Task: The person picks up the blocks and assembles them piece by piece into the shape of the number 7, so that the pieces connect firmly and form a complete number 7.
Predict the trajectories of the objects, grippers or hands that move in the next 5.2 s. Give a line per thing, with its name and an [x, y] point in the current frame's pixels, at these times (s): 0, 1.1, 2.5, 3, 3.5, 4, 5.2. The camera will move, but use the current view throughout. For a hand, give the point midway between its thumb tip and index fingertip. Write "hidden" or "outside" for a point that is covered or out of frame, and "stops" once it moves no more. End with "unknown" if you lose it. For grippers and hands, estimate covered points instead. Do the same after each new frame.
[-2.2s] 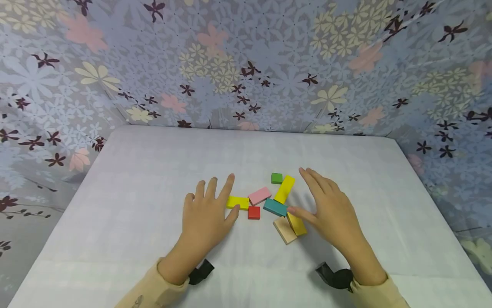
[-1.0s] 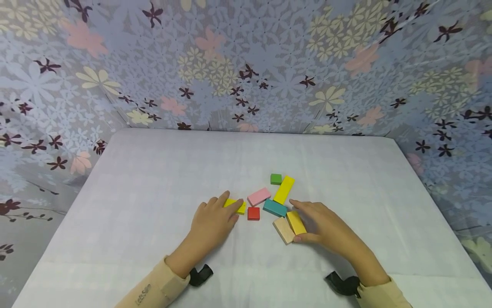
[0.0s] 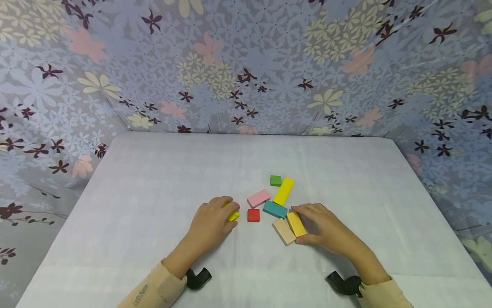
bright yellow block: [231, 215] [219, 214] [217, 212] stops
golden yellow block: [296, 224] [304, 228] [307, 235] [306, 237] stops
left hand: [244, 214] [228, 214] [226, 211] stops
right hand: [298, 223] [305, 229] [308, 237] [308, 240] [296, 231] [282, 229] [278, 231]

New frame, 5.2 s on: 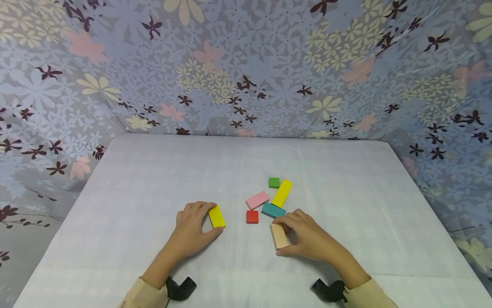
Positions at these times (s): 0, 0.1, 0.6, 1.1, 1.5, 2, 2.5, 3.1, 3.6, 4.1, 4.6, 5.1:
natural wood block: [279, 236] [279, 236] [295, 215] [312, 208] [313, 210] [312, 213] [311, 218] [310, 221] stops
right hand: [280, 237] [280, 237] [296, 216] [315, 207] [315, 206] [316, 211] [315, 215] [314, 218] [307, 205] [276, 201] [263, 201] [258, 197]

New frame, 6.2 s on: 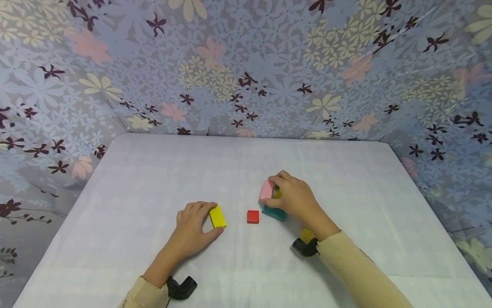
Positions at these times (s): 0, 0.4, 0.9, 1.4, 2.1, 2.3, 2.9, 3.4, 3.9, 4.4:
pink block: [267, 191] [295, 185] [314, 194] [314, 199] [315, 203] stops
long bright yellow block: [278, 194] [278, 194] [278, 194] [278, 194] [278, 194] [278, 194] [283, 199] [286, 202] [286, 198] [302, 181]
right hand: [272, 191] [300, 186] [319, 194] [319, 199] [321, 203] [316, 197] [288, 194] [290, 195] [290, 193] [308, 180]

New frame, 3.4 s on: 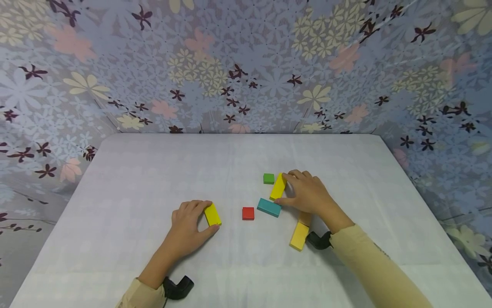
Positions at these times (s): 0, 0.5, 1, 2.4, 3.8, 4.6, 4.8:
long bright yellow block: [278, 187] [278, 185] [294, 170] [313, 171] hidden [312, 169] [312, 169]
right hand: [284, 187] [284, 186] [301, 172] [319, 174] [295, 168] [271, 178] [276, 174]

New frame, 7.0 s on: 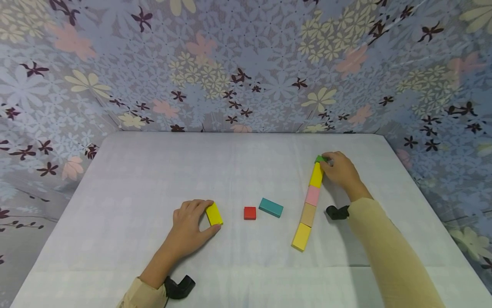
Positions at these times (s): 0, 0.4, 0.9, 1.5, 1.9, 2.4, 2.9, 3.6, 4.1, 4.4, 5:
teal block: [271, 207] [271, 207] [271, 207] [271, 207] [271, 207] [273, 205] [279, 191] [302, 161] [306, 157] stops
right hand: [327, 159] [327, 158] [319, 161] [281, 194] [275, 208] [279, 206] [286, 192] [307, 161] [312, 157] stops

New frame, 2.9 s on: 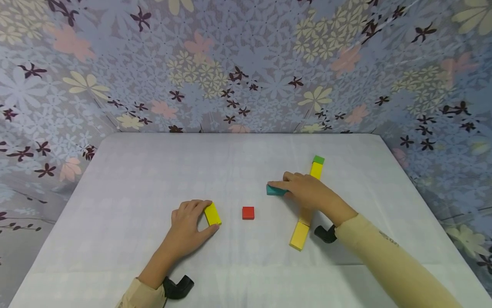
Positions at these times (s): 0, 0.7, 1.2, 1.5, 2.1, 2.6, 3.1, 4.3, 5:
teal block: [277, 190] [299, 160] [303, 156] [304, 156] [304, 158] [303, 158] [303, 158] [303, 158] hidden
small red block: [248, 213] [248, 213] [248, 213] [248, 213] [248, 213] [248, 213] [248, 213] [276, 171] [290, 154]
right hand: [283, 190] [305, 161] [309, 156] [310, 157] [310, 156] [295, 161] [257, 203] [279, 172] [293, 156]

